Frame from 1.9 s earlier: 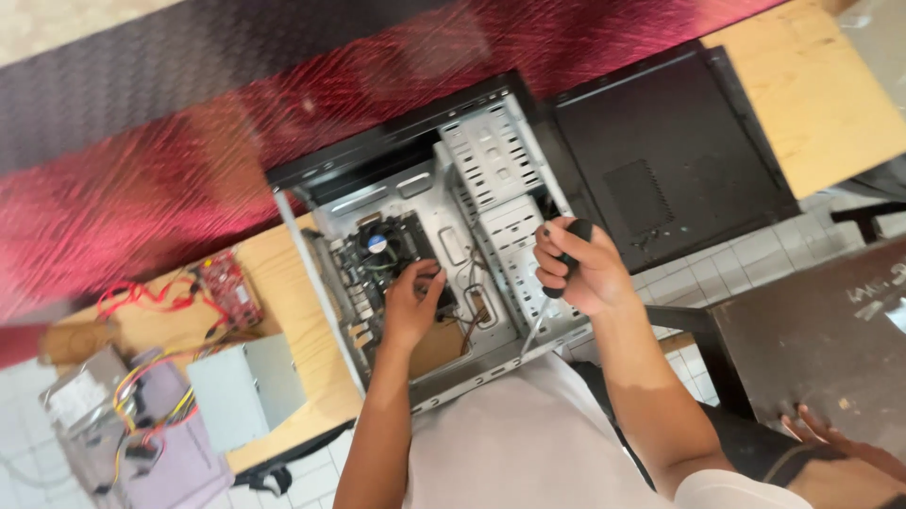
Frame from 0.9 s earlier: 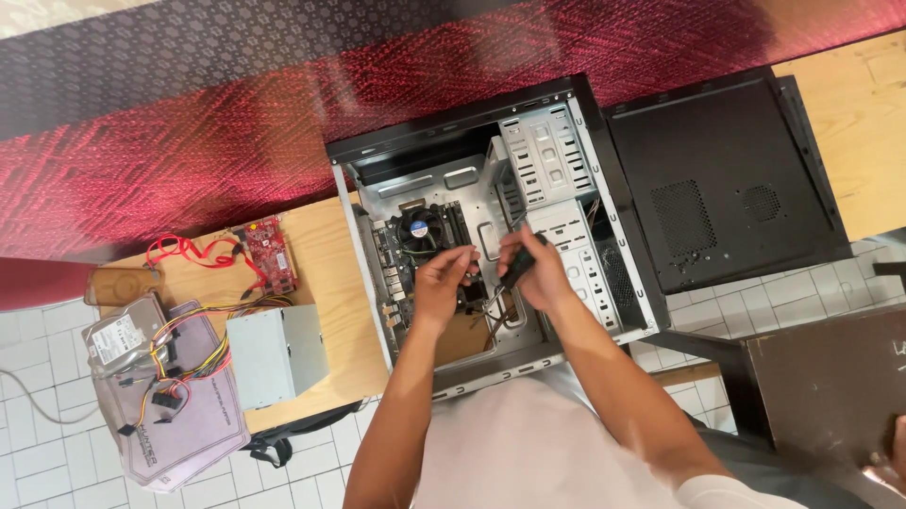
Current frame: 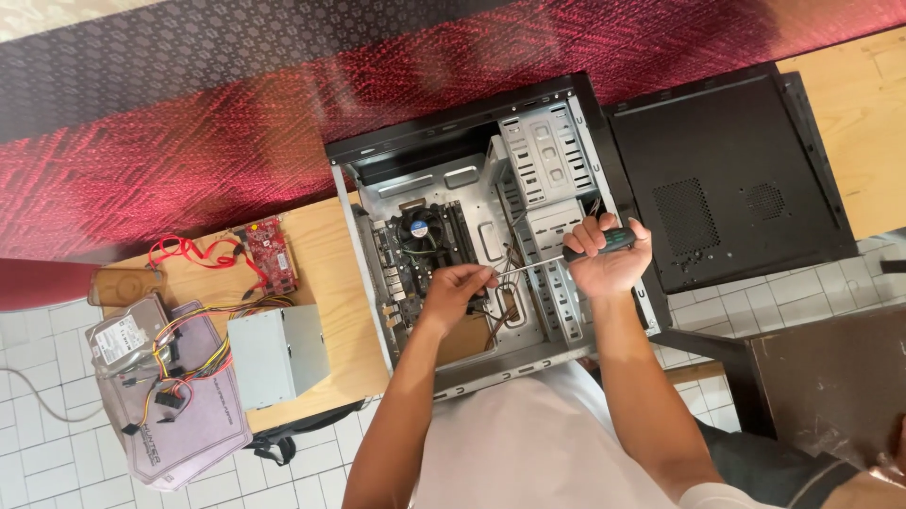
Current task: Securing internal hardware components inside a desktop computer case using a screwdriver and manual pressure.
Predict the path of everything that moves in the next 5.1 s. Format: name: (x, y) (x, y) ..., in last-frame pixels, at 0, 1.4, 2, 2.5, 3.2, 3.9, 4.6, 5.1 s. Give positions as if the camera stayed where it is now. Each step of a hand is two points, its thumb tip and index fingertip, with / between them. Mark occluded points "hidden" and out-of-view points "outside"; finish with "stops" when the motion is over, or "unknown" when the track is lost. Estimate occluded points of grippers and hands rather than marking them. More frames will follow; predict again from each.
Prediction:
black and green handled screwdriver: (569, 253) (517, 249) (515, 248) (529, 240) (535, 233) (391, 182) (382, 181) (381, 186)
left hand: (489, 272)/(494, 272) (443, 247)/(449, 246) (441, 249)/(446, 244) (354, 236)/(387, 223) (476, 262)/(436, 238) (477, 255)/(444, 230) stops
right hand: (633, 225)/(608, 227) (546, 241)/(544, 238) (548, 237)/(540, 240) (570, 230)/(559, 235) (575, 223)/(563, 227) (392, 181)/(397, 161) (375, 193)/(381, 176) (376, 195)/(381, 178)

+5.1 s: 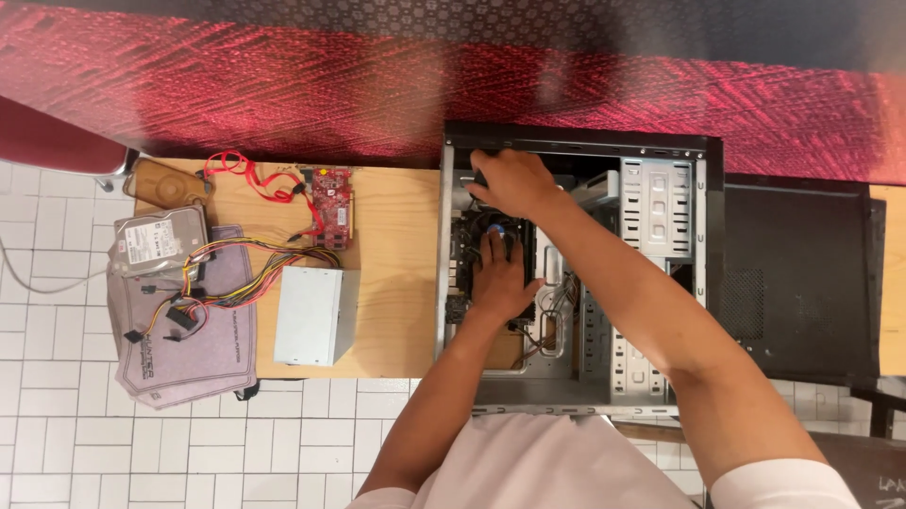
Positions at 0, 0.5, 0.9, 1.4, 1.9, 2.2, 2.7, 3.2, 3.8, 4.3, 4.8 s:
right hand: (472, 189)/(479, 172) (462, 204)/(466, 165) (464, 199)/(465, 168) (473, 195)/(482, 169) (475, 197)/(479, 165) (475, 198)/(480, 160) (470, 206)/(478, 171) (470, 202)/(477, 165) (480, 201)/(488, 162) (484, 199)/(493, 167) (477, 207)/(480, 167)

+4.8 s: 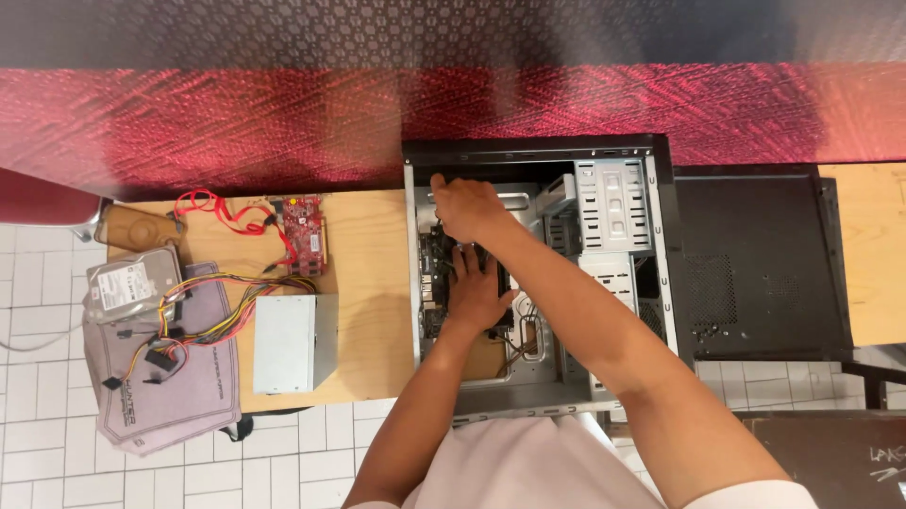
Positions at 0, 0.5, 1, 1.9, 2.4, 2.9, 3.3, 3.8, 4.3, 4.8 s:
right hand: (444, 220)/(444, 182) (442, 218)/(441, 184) (449, 206)/(457, 182) (439, 209)/(455, 181) (453, 195)/(467, 167) (438, 202)/(464, 196) (450, 199)/(466, 178) (443, 211)/(451, 173) (447, 206)/(449, 168) (448, 202)/(457, 170)

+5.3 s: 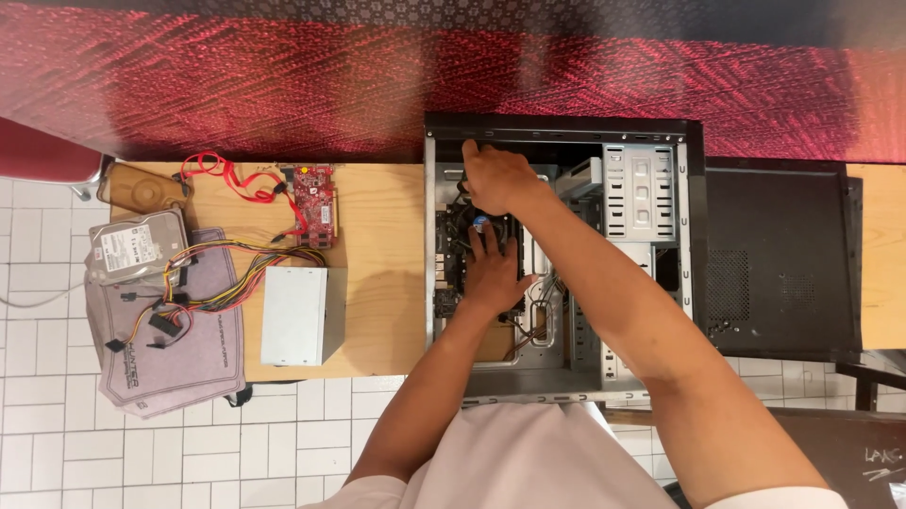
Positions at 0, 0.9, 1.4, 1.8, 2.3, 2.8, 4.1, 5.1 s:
right hand: (466, 186)/(471, 148) (474, 184)/(480, 146) (467, 180)/(473, 143) (467, 186)/(475, 141) (467, 183)/(474, 150) (459, 182)/(471, 164) (461, 201)/(464, 192) (458, 203)/(463, 200)

